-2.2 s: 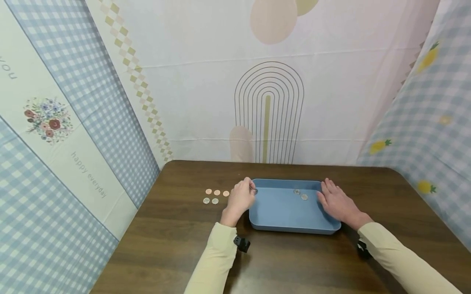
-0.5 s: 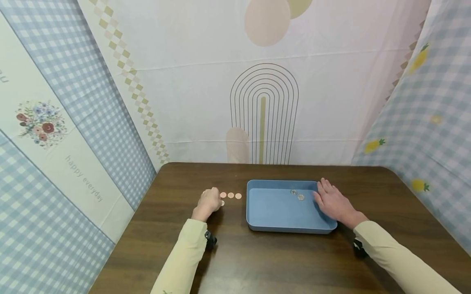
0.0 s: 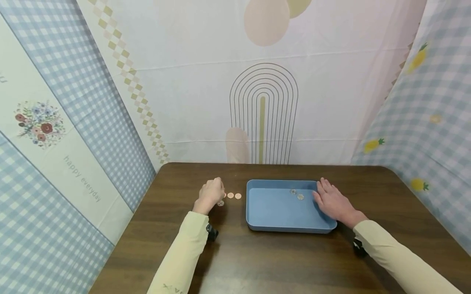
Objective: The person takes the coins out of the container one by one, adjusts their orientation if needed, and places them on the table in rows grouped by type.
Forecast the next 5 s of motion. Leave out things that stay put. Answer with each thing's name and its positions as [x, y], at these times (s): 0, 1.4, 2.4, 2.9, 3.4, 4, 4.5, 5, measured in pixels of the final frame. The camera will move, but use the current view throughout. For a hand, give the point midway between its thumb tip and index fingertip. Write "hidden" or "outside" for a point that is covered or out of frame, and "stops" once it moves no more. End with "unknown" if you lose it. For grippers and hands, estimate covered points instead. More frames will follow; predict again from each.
left hand: [225, 190] [273, 181] [302, 190] [304, 191] [305, 193] [304, 193] [302, 190] [302, 195]

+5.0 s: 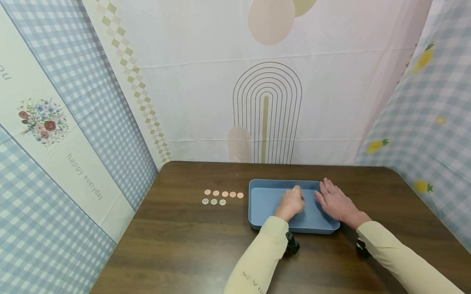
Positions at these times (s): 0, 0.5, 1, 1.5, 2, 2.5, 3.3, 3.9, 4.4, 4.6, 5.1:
silver coin: hidden hidden [287, 186] [271, 183] [253, 182] [239, 194] [230, 204] hidden hidden hidden [230, 204]
left hand: [304, 199] [298, 190] [289, 182] [273, 179] [254, 180] [240, 191] [230, 201] [232, 198] [242, 188] [247, 185] [264, 181]

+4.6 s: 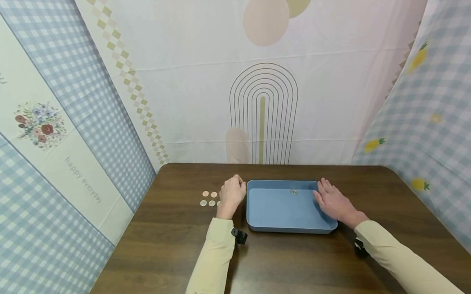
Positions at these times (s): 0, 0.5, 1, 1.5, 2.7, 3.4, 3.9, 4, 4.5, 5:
left hand: [245, 184] [262, 180] [277, 184] [289, 188] [296, 191] [293, 195] [291, 195] [290, 195] [283, 193] [270, 189]

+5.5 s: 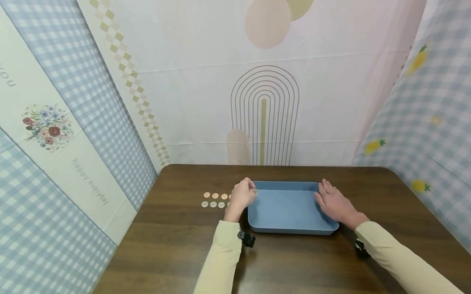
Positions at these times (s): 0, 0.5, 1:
left hand: [256, 189] [244, 193] [239, 201]

